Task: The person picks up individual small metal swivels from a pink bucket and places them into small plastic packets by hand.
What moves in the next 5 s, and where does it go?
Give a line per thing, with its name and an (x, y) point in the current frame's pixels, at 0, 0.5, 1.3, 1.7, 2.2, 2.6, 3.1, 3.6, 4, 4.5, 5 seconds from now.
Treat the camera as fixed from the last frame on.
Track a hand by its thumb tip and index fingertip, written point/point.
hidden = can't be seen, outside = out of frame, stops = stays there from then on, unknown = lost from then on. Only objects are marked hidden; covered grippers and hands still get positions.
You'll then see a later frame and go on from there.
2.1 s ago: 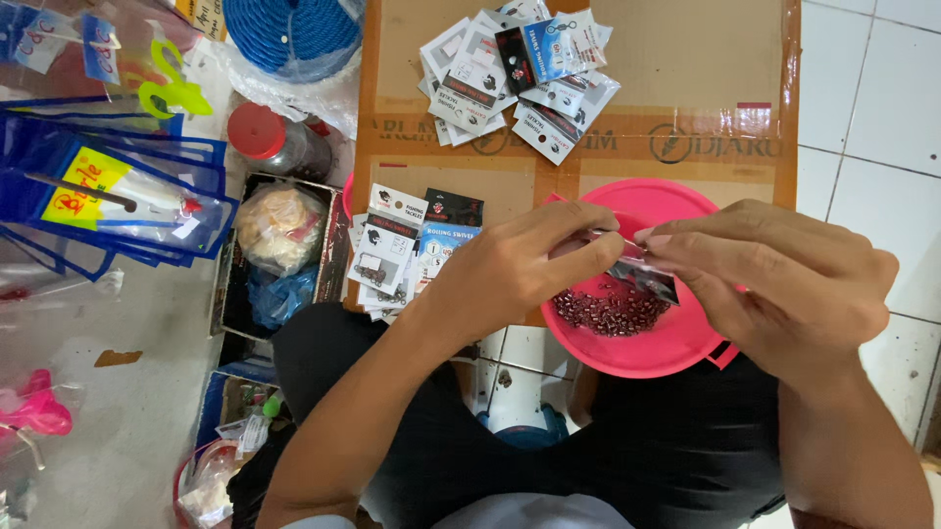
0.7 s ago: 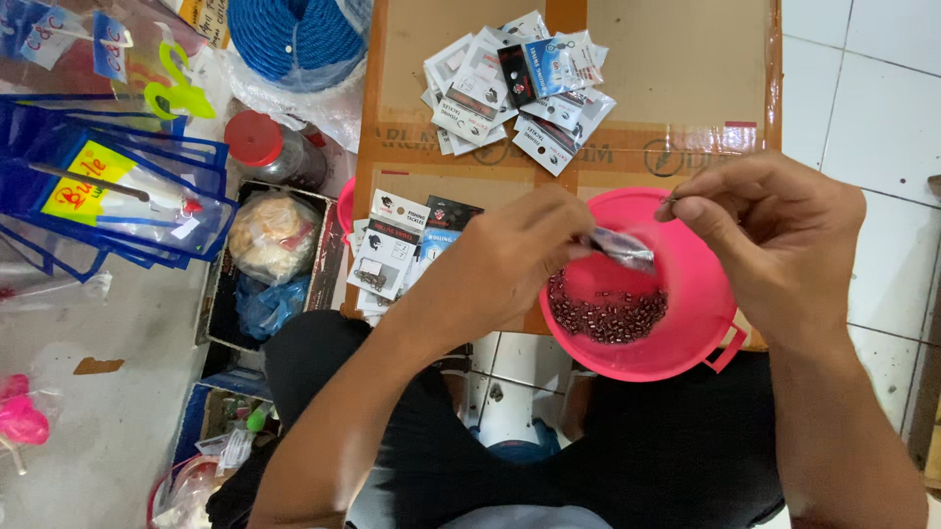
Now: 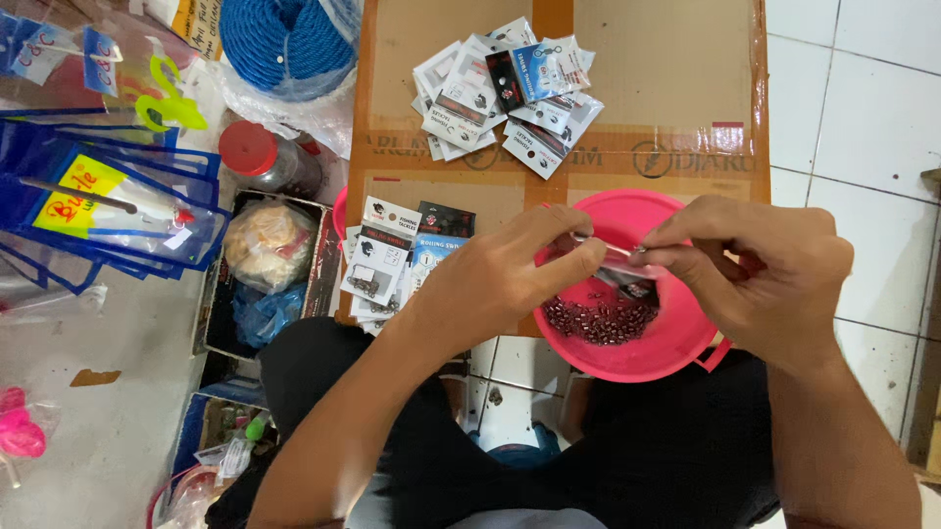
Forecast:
blue and white plastic swivel packet with black header: (625, 276) (622, 277) (591, 280) (606, 285) (626, 256) (626, 231) (605, 271) (601, 297) (603, 298) (591, 288) (635, 331)
left hand: (563, 252)/(593, 253) (565, 246)/(591, 252) (588, 267)/(591, 250) (591, 266)/(599, 248) (639, 341)/(614, 180) (610, 295)/(605, 176) (605, 285)/(625, 230) (606, 280)/(620, 245) (611, 278)/(619, 251) (589, 262)/(591, 254) (614, 319)/(613, 292)
right hand: (647, 245)/(651, 247) (625, 260)/(633, 256) (617, 265)/(623, 249) (638, 260)/(632, 253) (660, 255)/(701, 236) (655, 220)/(665, 215) (626, 252)/(649, 242) (620, 266)/(649, 250) (624, 259)/(654, 249) (679, 224)/(666, 193) (672, 233)/(678, 204)

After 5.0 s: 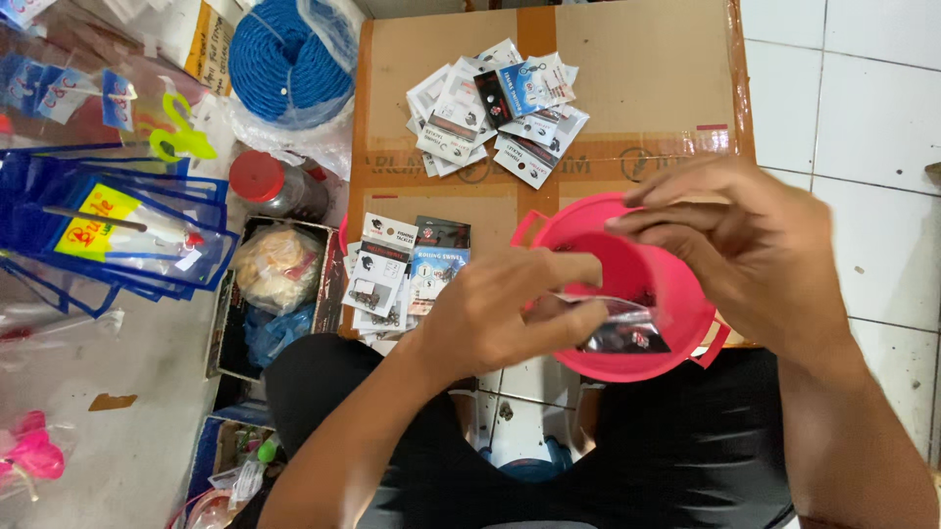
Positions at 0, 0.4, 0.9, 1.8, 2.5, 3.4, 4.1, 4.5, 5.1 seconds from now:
blue and white plastic swivel packet with black header: (615, 323) (615, 312) (614, 306) (578, 294) (566, 288) (607, 284) (616, 279) (614, 299) (618, 308)
left hand: (594, 313)/(592, 287) (590, 280)/(598, 294) (583, 278)/(591, 283) (578, 270)/(566, 254) (558, 258)/(563, 256) (584, 264)/(583, 261) (584, 272)/(591, 272) (590, 278)/(585, 281) (599, 286)/(598, 295)
right hand: (649, 229)/(650, 201) (622, 285)/(662, 259) (640, 271)/(646, 273) (627, 258)/(630, 244) (688, 202)/(668, 194) (624, 296)/(624, 305) (634, 250)/(645, 247) (622, 292)/(629, 267) (626, 301)/(624, 285)

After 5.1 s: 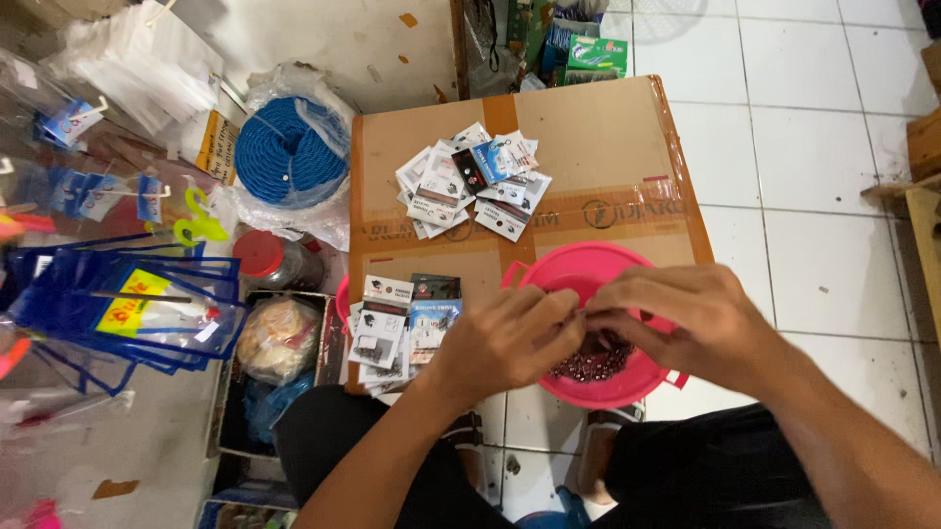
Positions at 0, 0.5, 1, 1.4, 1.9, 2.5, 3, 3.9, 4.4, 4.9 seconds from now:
blue and white plastic swivel packet with black header: (591, 332) (597, 315) (576, 297) (591, 304) (593, 297) (619, 235) (588, 250) (589, 236) (540, 235) (523, 254)
left hand: (574, 316)/(574, 324) (573, 307)/(578, 307) (592, 283)/(581, 278) (607, 287)/(603, 283) (600, 271)/(596, 271) (621, 266)/(605, 191) (625, 286)/(575, 187) (608, 265)/(581, 217) (571, 268)/(520, 194) (562, 283)/(517, 244)
right hand: (596, 326)/(592, 312) (596, 305)/(598, 293) (582, 263)/(596, 255) (618, 256)/(618, 252) (610, 286)/(625, 268) (655, 228)/(674, 245) (609, 248)/(619, 246) (620, 231)/(623, 218) (577, 321)/(569, 309) (585, 329)/(581, 336)

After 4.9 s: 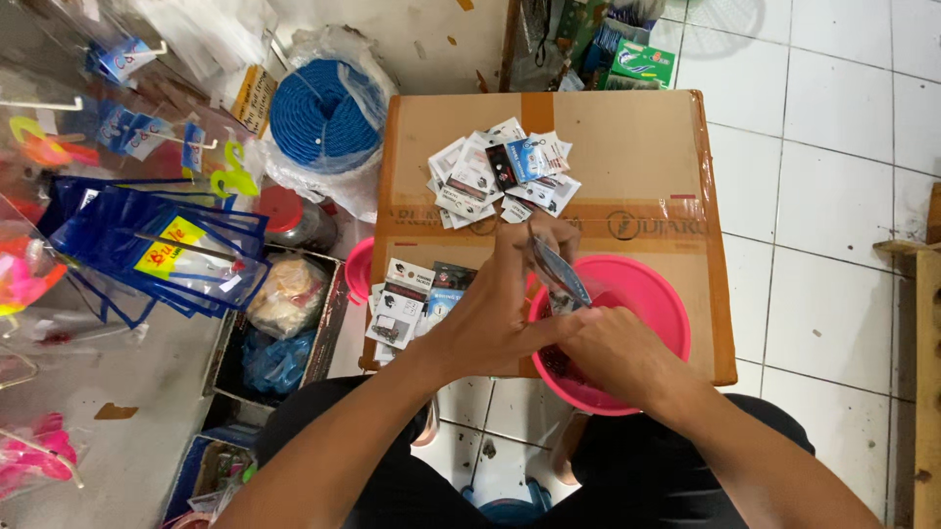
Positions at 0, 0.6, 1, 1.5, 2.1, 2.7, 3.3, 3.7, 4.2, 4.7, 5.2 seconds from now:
blue and white plastic swivel packet with black header: (556, 275) (576, 265) (569, 276) (593, 312) (601, 316) (589, 287) (588, 291) (582, 288) (581, 289) (579, 288) (596, 305)
left hand: (588, 308)/(552, 263) (600, 313)/(569, 244) (593, 322)/(560, 232) (598, 348)/(592, 275) (609, 352)/(601, 283) (598, 335)/(581, 259) (600, 333)/(579, 259) (595, 331)/(574, 249) (592, 331)/(574, 253) (589, 330)/(575, 250) (598, 345)/(590, 273)
right hand: (588, 341)/(582, 347) (601, 354)/(589, 353) (609, 330)/(614, 339) (625, 307)/(624, 301) (636, 314)/(630, 313) (597, 342)/(603, 328) (599, 345)/(590, 351) (600, 348)/(593, 359) (604, 350)/(582, 353) (586, 345)/(564, 331) (639, 297)/(625, 304)

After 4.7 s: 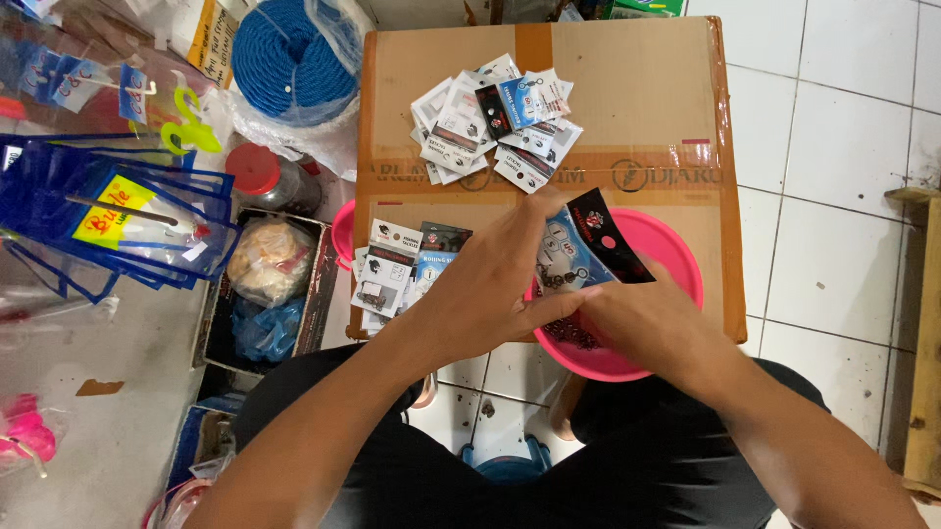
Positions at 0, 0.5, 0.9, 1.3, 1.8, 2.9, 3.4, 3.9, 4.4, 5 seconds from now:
blue and white plastic swivel packet with black header: (584, 247) (602, 266) (605, 269) (604, 268) (567, 214) (578, 297) (559, 331) (559, 323) (574, 324) (538, 226)
left hand: (596, 295)/(579, 203) (605, 311)/(596, 229) (606, 309)/(600, 235) (602, 312)/(595, 236) (584, 271)/(549, 189) (570, 366)/(590, 242) (555, 410)/(578, 269) (543, 388)/(596, 260) (561, 384)/(610, 263) (533, 277)/(513, 163)
right hand: (588, 308)/(564, 293) (651, 256)/(636, 264) (644, 265)/(641, 260) (650, 255)/(638, 254) (596, 296)/(619, 317) (614, 327)/(554, 316) (586, 353)/(533, 334) (598, 343)/(572, 320) (634, 338)/(606, 332) (596, 306)/(585, 292)

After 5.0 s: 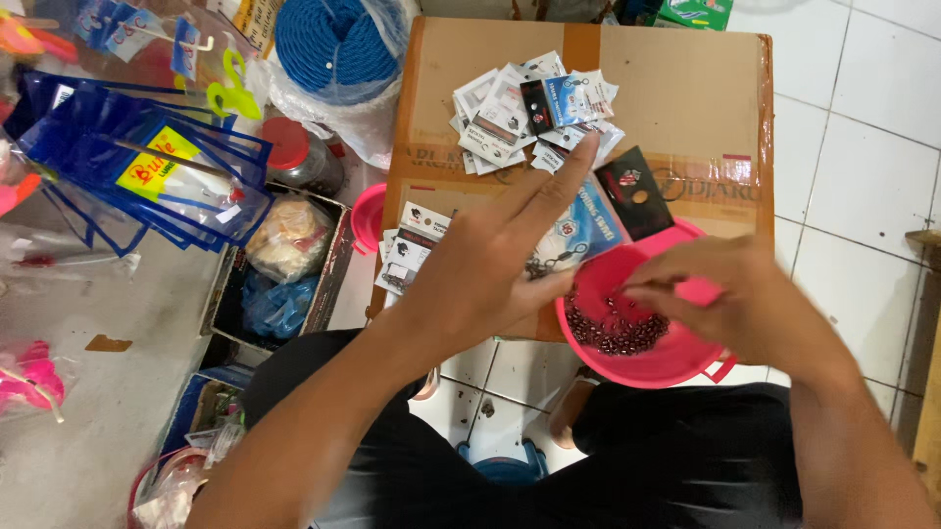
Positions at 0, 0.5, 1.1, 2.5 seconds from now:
blue and white plastic swivel packet with black header: (595, 215) (599, 199) (621, 233) (557, 184)
left hand: (578, 268)/(586, 145) (577, 262)/(569, 120) (569, 285)/(604, 152) (593, 282)/(535, 93)
right hand: (637, 305)/(627, 289) (649, 320)/(633, 292) (603, 321)/(578, 298) (724, 297)/(670, 213)

